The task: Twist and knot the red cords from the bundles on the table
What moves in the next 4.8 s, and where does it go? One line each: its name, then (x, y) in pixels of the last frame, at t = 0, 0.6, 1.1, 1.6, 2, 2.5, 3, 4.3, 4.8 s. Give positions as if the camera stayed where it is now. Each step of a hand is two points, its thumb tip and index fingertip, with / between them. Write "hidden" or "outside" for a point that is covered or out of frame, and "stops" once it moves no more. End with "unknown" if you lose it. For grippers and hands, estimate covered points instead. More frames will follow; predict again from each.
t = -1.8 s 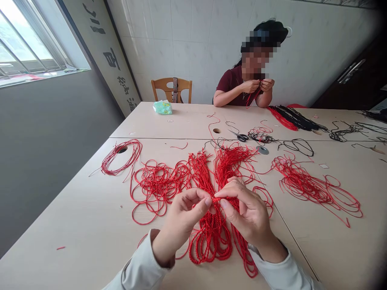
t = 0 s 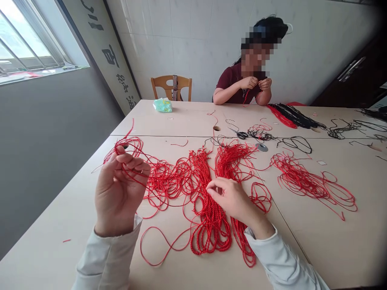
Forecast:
knotted red cord: (126, 168) (106, 164) (147, 190) (134, 185) (135, 181) (145, 159) (204, 147) hidden hidden
small bunch of looped red cords: (128, 146) (128, 146) (128, 146) (114, 153) (114, 143) (158, 144) (202, 151) (222, 116) (239, 102)
left hand: (121, 156)/(112, 151) (98, 154)/(91, 153) (150, 181)/(149, 184) (131, 180)/(138, 183) (133, 179)/(137, 178) (145, 158)/(148, 155) (210, 151)/(211, 150) (200, 125)/(198, 119) (156, 168)/(158, 163)
right hand: (210, 189)/(208, 193) (197, 183)/(195, 186) (153, 144)/(153, 146) (104, 170)/(109, 167) (130, 133)/(129, 134) (187, 140)/(183, 138) (207, 145)/(206, 146) (228, 111)/(232, 119) unknown

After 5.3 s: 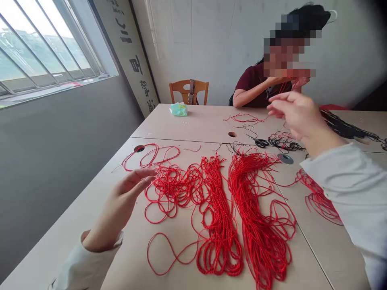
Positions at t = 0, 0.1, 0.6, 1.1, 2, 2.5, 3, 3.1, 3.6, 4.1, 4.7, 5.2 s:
long single red cord: (172, 254) (172, 254) (172, 254) (172, 254) (185, 250) (194, 248) (148, 231) (144, 230) (118, 220) (121, 217) (120, 220) (118, 221)
left hand: (152, 178)/(156, 174) (153, 183)/(157, 178) (159, 202)/(163, 196) (188, 183)/(189, 182) (195, 198)/(197, 199) (218, 197)/(216, 200) (161, 171)/(160, 175) (161, 171)/(159, 177) (211, 199)/(215, 192) (215, 201)/(213, 210) (211, 198)/(207, 204) (213, 199)/(207, 207)
right hand: (271, 106)/(265, 106) (239, 160)/(238, 160) (217, 203)/(219, 204) (215, 200)/(214, 199) (209, 193)/(206, 196) (217, 193)/(216, 195) (247, 176)/(244, 176) (248, 176)/(245, 176) (221, 197)/(216, 201) (221, 202)/(215, 200) (217, 201)/(218, 210) (230, 190)/(225, 185)

